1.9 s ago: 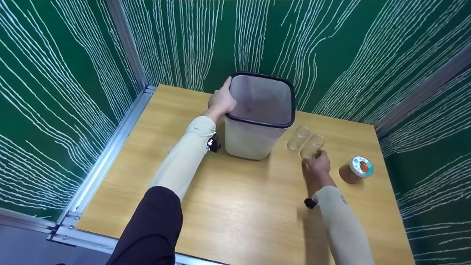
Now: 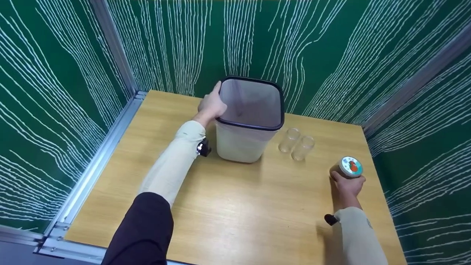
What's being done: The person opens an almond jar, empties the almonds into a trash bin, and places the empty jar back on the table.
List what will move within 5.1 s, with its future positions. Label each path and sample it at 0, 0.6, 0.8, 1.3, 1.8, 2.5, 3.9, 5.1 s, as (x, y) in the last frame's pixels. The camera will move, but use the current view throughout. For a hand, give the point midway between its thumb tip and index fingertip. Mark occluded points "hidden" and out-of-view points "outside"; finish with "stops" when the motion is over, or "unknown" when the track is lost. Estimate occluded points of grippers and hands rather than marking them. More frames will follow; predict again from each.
clear almond jar: (346, 171) (345, 171) (344, 171) (336, 171) (324, 166) (291, 165) (263, 171) (259, 181)
white jar lid with colorful label: (351, 166) (350, 166) (349, 167) (339, 166) (326, 160) (291, 159) (253, 168) (247, 179)
left hand: (230, 91) (230, 90) (230, 90) (230, 91) (216, 102) (227, 139) (258, 168) (262, 179)
right hand: (355, 170) (354, 170) (353, 170) (347, 170) (333, 167) (300, 166) (271, 171) (268, 179)

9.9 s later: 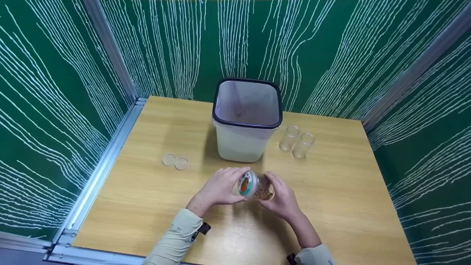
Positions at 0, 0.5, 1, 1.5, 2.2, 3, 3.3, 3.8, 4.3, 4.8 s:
white jar lid with colorful label: (247, 184) (248, 182) (246, 183) (247, 184) (243, 182) (225, 180) (219, 183) (204, 184) (192, 183) (180, 178)
left hand: (258, 182) (256, 182) (257, 181) (257, 182) (255, 180) (239, 178) (231, 180) (218, 183) (204, 182) (192, 178)

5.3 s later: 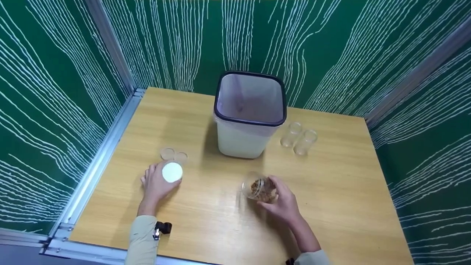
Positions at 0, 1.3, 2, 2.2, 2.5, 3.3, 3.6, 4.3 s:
left hand: (184, 170) (177, 168) (176, 169) (175, 161) (176, 147) (202, 116) (215, 105) (228, 89)

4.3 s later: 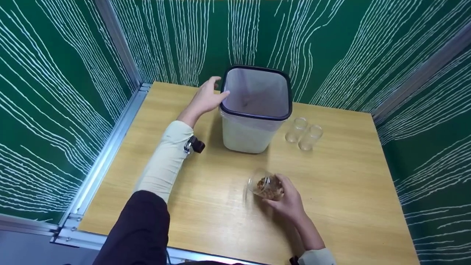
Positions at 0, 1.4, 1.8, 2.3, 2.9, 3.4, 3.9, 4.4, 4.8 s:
clear almond jar: (266, 185) (278, 182) (291, 169) (309, 138) (318, 85) (313, 74) (303, 74) (298, 77) (297, 79)
right hand: (279, 186) (290, 184) (304, 171) (322, 141) (330, 88) (327, 75) (318, 74) (313, 77) (313, 78)

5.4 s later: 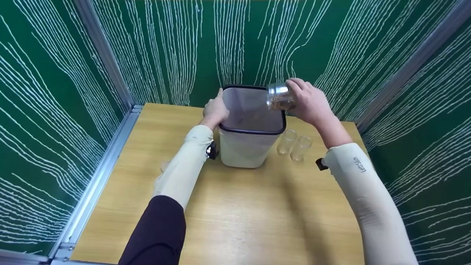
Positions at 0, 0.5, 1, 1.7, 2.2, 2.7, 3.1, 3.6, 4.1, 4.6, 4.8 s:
clear almond jar: (282, 96) (282, 98) (279, 99) (280, 99) (277, 100) (276, 99) (273, 98) (274, 96) (271, 99) (284, 91) (293, 86)
right hand: (296, 95) (295, 97) (294, 96) (295, 97) (294, 96) (293, 94) (291, 94) (290, 91) (289, 92) (301, 88) (309, 86)

